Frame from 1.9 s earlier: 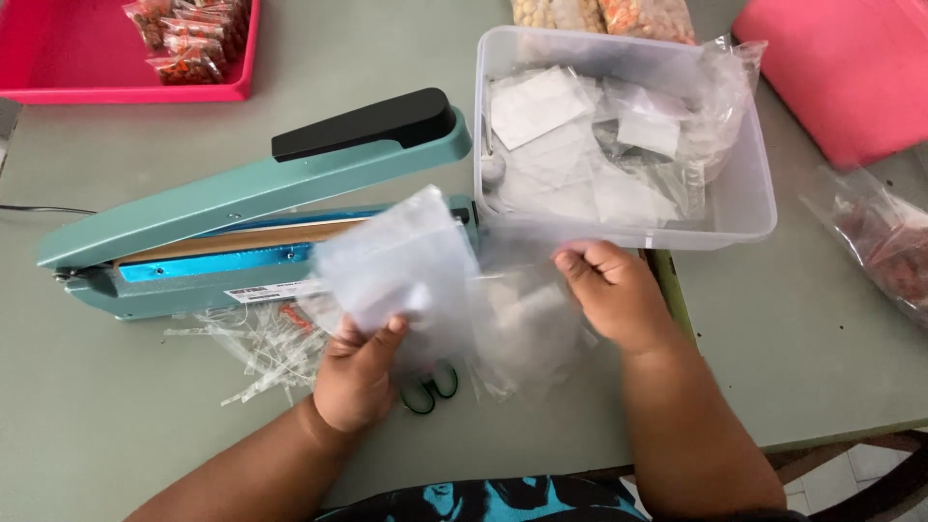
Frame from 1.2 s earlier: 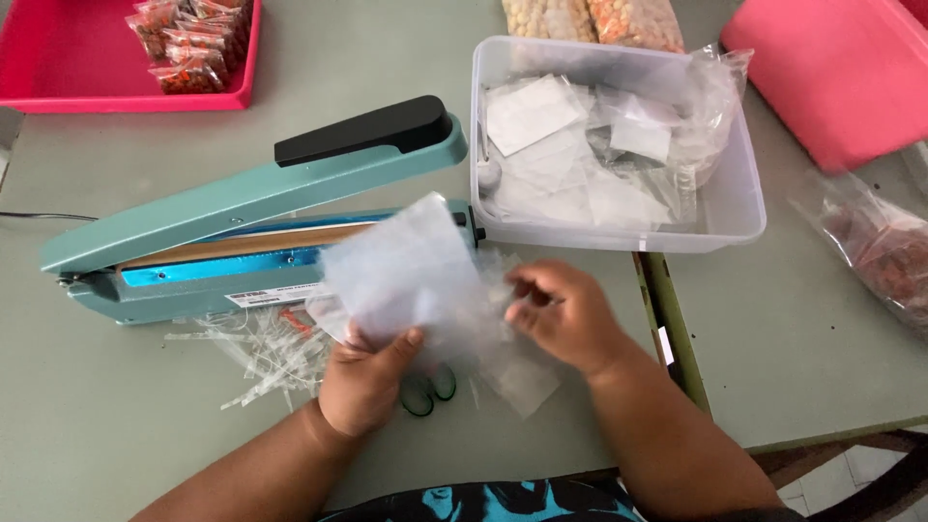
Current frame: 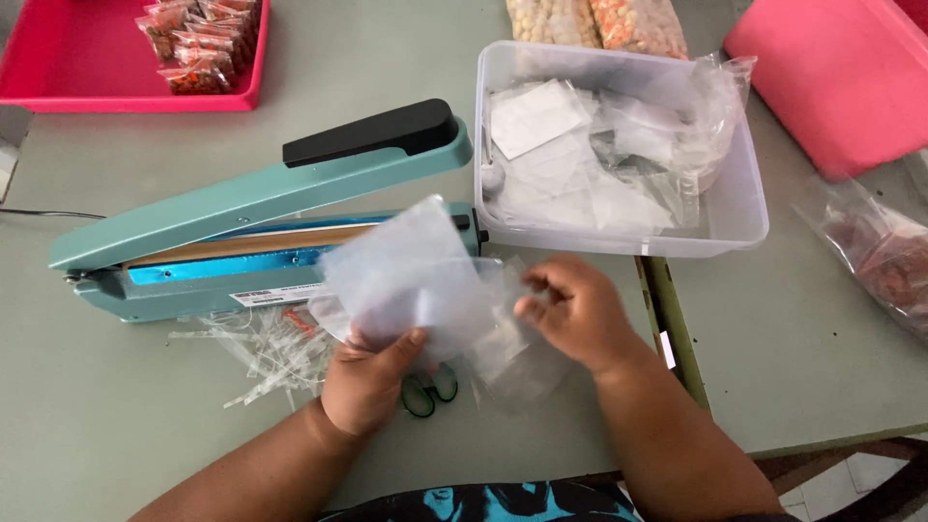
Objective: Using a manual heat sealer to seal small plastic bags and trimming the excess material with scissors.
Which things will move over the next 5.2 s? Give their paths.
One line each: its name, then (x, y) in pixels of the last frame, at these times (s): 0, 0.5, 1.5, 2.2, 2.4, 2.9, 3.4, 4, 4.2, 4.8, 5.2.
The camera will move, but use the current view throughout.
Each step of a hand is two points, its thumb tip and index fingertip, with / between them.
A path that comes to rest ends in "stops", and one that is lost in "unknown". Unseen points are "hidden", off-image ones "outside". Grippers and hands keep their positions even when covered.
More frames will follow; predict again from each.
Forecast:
stack of clear plastic bags: (406, 278) (408, 283) (440, 305) (387, 280) (423, 296) (400, 286) (379, 279) (379, 280) (369, 281) (415, 303) (379, 290)
left hand: (421, 336)/(410, 301) (413, 331)/(409, 301) (439, 354)/(449, 324) (401, 330)/(392, 313) (428, 351)/(422, 313) (401, 330)/(409, 305) (393, 333)/(390, 306) (382, 327)/(389, 317) (381, 327)/(381, 305) (425, 348)/(425, 313) (392, 325)/(402, 303)
right hand: (520, 308)/(524, 282) (537, 279)/(523, 278) (512, 302)/(506, 296) (524, 286)/(537, 269) (521, 324)/(516, 297) (551, 282)/(535, 282) (508, 301)/(522, 255) (551, 274)/(539, 273) (540, 281)/(535, 290) (491, 350)/(501, 320) (544, 277)/(536, 275)

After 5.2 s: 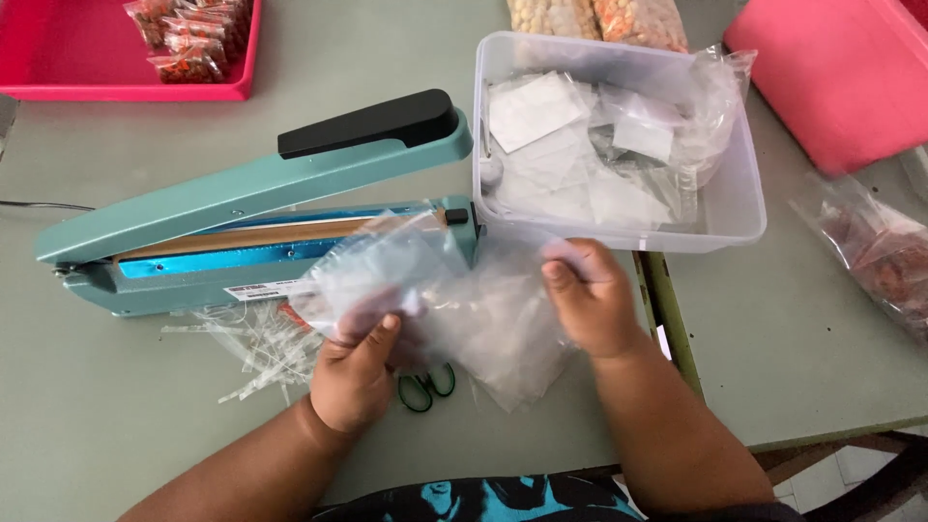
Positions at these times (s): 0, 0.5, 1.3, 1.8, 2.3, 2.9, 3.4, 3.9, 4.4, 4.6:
stack of clear plastic bags: (380, 283) (384, 281) (383, 285) (388, 289) (389, 288) (429, 305) (470, 334) (505, 333) (505, 334) (514, 334)
left hand: (393, 317)/(403, 295) (412, 325)/(406, 313) (415, 335)/(414, 301) (419, 343)/(422, 314) (405, 336)/(424, 315) (423, 350)/(444, 333) (459, 379)/(466, 351) (462, 404)/(459, 374) (469, 390)/(464, 367) (468, 390)/(464, 370)
right hand: (547, 271)/(538, 269) (513, 287)/(517, 260) (568, 251)/(553, 258) (522, 283)/(519, 251) (553, 261)/(544, 261) (532, 298)/(505, 272) (515, 313)/(509, 314) (541, 277)/(546, 297) (513, 305)/(529, 277) (524, 293)/(531, 255)

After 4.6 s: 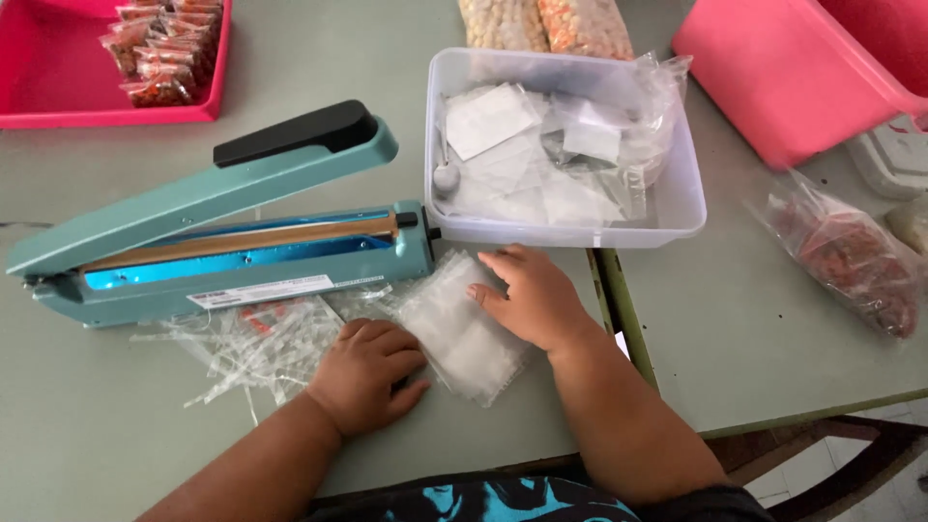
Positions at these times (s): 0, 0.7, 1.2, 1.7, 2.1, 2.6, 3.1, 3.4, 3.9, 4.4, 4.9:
single clear zip bag: hidden hidden hidden hidden hidden (537, 186) (527, 175) (555, 150) (428, 302) (351, 275) (343, 263)
small white packet of plastic bags: hidden (643, 190) (625, 150) (653, 140) (567, 208) (574, 208) (582, 208) stops
left hand: (424, 384)/(421, 365) (417, 362)/(403, 363) (413, 361)/(405, 361) (404, 360)/(408, 348) (405, 362)/(406, 354) (406, 360)/(408, 354) (406, 360)/(410, 352) (404, 357)/(406, 352) (328, 393)/(363, 299) (325, 310)/(350, 290) (319, 315)/(342, 289)
right hand: (475, 289)/(483, 254) (643, 170)/(652, 190) (640, 145)/(637, 152) (660, 135)/(650, 138) (561, 216)/(591, 219) (525, 145)/(540, 148) (527, 142)/(534, 146) (542, 95)/(562, 111) (479, 270)/(523, 267) (424, 282)/(433, 274) (416, 298)/(409, 297)

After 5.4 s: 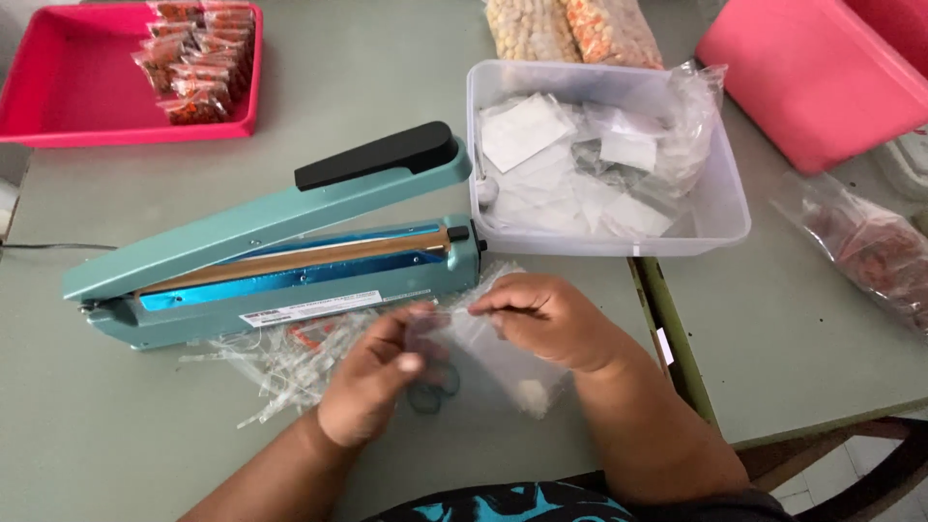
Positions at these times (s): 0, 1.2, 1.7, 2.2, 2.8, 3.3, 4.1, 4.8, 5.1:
teal heat sealer: (278, 245) (278, 245) (278, 245) (278, 245) (224, 226) (242, 245) (267, 257) stops
single clear zip bag: (461, 355) (437, 334) (395, 343) (338, 328) (334, 331) stops
left hand: (418, 362)/(431, 320) (404, 332)/(434, 312) (346, 316)/(388, 301) (295, 319)/(347, 305) (292, 318)/(344, 312) (291, 321)/(345, 316) (292, 322)/(346, 317) (290, 324)/(345, 318) (282, 322)/(346, 317)
right hand: (495, 316)/(471, 307) (482, 293)/(490, 308) (426, 316)/(444, 343) (367, 295)/(388, 322) (389, 195)/(411, 139) (415, 207)/(413, 161) (430, 230)/(435, 195) (429, 230)/(434, 200) (422, 227)/(434, 196)

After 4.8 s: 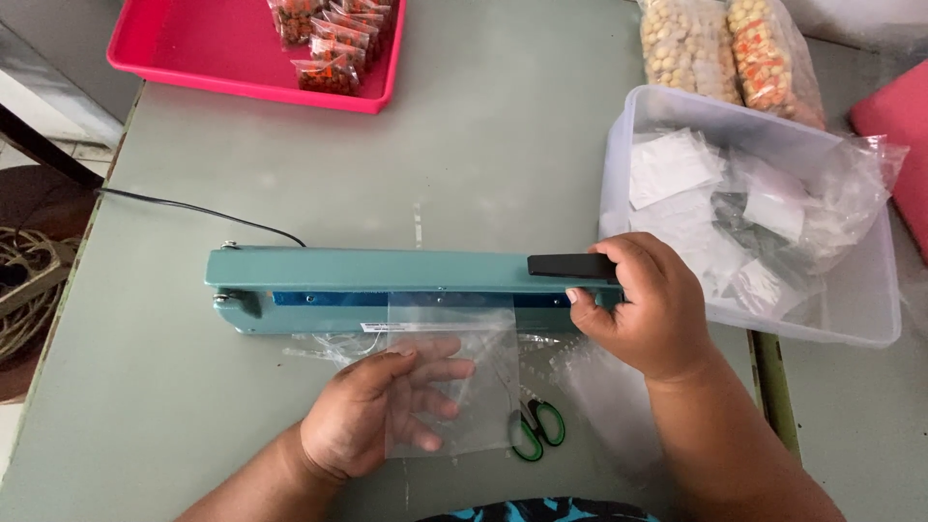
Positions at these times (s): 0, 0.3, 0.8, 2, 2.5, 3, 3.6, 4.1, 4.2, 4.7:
left hand: (411, 351)/(456, 347) (406, 350)/(459, 348) (403, 347)/(457, 347) (395, 347)/(451, 345) (365, 334)/(440, 335) (362, 317)/(446, 323) (379, 317)/(447, 317) stops
right hand: (584, 285)/(596, 255) (580, 283)/(600, 252) (575, 294)/(600, 257) (539, 299)/(547, 283) (541, 300)/(546, 282) (540, 299)/(549, 278) (527, 261)/(554, 276) (536, 222)/(546, 249) (543, 223)/(547, 244) (544, 246)/(548, 242)

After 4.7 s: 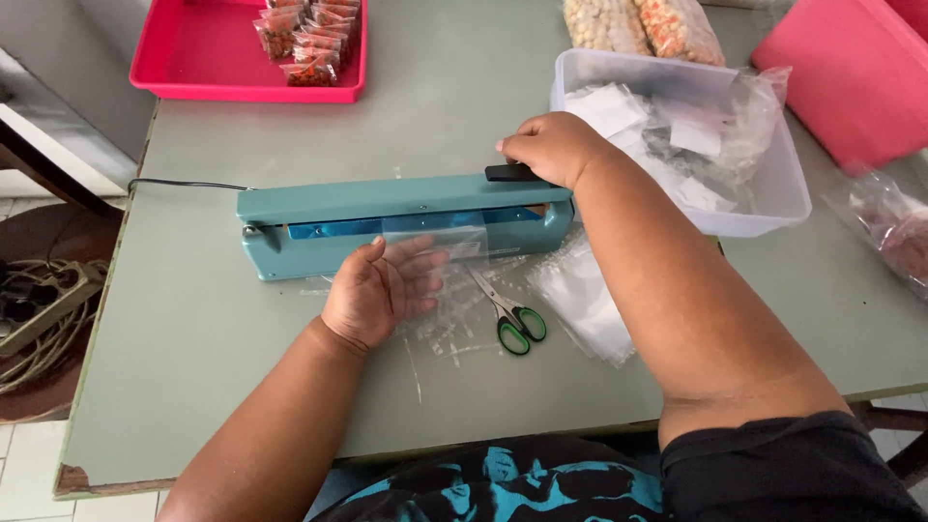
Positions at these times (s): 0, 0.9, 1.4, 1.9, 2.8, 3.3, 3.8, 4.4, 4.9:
teal heat sealer: (406, 219) (407, 220) (408, 221) (405, 206) (413, 197) stops
single clear zip bag: (438, 276) (439, 273) (439, 274) (436, 265) (441, 264) (442, 263) (451, 278) (459, 285) (461, 291)
left hand: (380, 239)/(434, 239) (400, 248)/(436, 241) (399, 246)/(433, 241) (400, 245)/(435, 240) (403, 245)/(435, 241) (403, 245)/(431, 243) (408, 250)/(426, 238) (431, 268)/(437, 259) (432, 265)/(444, 272)
right hand: (502, 158)/(508, 161) (514, 142)/(530, 166) (535, 151)/(544, 168) (527, 130)/(537, 120) (475, 228)/(479, 246) (479, 220)/(478, 236) (492, 250)/(495, 268) (485, 273)/(483, 271) (495, 261)/(489, 275)

